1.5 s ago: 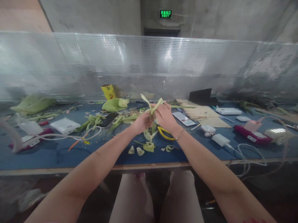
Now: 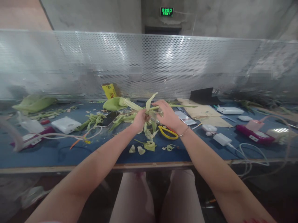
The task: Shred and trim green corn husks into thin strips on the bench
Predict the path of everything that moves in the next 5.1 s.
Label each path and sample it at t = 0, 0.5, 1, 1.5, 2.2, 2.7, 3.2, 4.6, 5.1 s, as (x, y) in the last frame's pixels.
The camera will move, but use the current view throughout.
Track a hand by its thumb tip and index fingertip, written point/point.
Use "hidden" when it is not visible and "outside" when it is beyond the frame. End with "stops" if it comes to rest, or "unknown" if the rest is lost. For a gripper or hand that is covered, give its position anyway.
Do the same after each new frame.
pale green corn husk bundle: (147, 110) (147, 111) (148, 111) (150, 113) (147, 110) (146, 108) (148, 108) (148, 109) (153, 119)
left hand: (146, 110)/(149, 112) (147, 109)/(148, 112) (147, 111)/(148, 115) (148, 112)/(150, 118) (145, 106)/(147, 109) (143, 104)/(144, 108) unknown
right hand: (158, 113)/(151, 106) (157, 119)/(153, 112) (166, 107)/(162, 103) (163, 103)/(166, 104) (158, 106)/(160, 106) (159, 105)/(162, 105) (160, 106)/(164, 108) (154, 113)/(150, 106) (147, 118)/(146, 120)

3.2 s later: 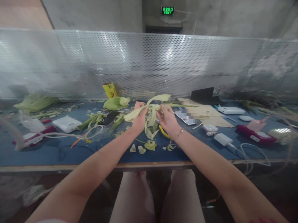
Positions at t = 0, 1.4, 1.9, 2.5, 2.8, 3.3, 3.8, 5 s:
pale green corn husk bundle: (149, 107) (149, 109) (154, 118) (148, 109) (147, 109) (147, 108) (148, 108) (150, 109)
right hand: (160, 105)/(165, 107) (155, 112)/(151, 105) (148, 118)/(147, 119) (156, 110)/(154, 111) (155, 113)/(152, 114) (157, 111)/(154, 113) (158, 110)/(153, 112) (155, 112)/(153, 112)

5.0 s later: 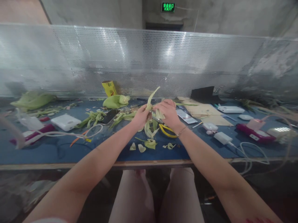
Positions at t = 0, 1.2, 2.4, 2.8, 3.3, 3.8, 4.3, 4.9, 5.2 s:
left hand: (154, 106)/(152, 108) (159, 114)/(155, 113) (153, 112)/(149, 111) (156, 114)/(151, 111) (158, 113)/(157, 112) (154, 112)/(150, 114) (153, 111)/(148, 111) (157, 115)/(154, 115) (156, 113)/(153, 113)
right hand: (155, 110)/(153, 111) (155, 111)/(158, 113) (155, 112)/(153, 110) (154, 109)/(155, 107) (156, 107)/(154, 107) (156, 110)/(147, 104) (156, 106)/(155, 99) (162, 105)/(154, 100) (160, 109)/(151, 102)

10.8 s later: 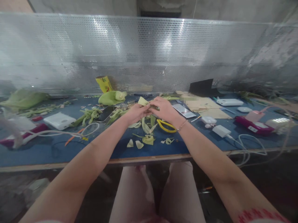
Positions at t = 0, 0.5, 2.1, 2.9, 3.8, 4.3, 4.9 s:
right hand: (150, 109)/(148, 108) (152, 106)/(151, 109) (152, 108)/(150, 110) (154, 108)/(153, 108) (156, 105)/(153, 105) stops

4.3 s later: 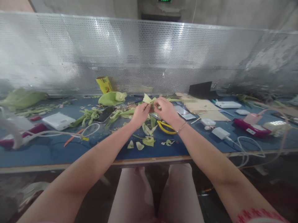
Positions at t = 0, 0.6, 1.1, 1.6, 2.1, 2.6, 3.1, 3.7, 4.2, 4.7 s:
pale green corn husk bundle: (149, 101) (148, 100) (149, 99) (145, 102) (143, 102) (145, 103) (145, 103) (144, 103) (143, 101) (146, 104)
left hand: (151, 106)/(150, 111) (150, 105)/(151, 110) (152, 103)/(152, 107) (149, 102)/(148, 103) (146, 101)/(145, 101) (147, 102)/(147, 103) (149, 103)/(147, 104) (148, 103)/(146, 104) (144, 99)/(143, 100) (146, 103)/(147, 101)

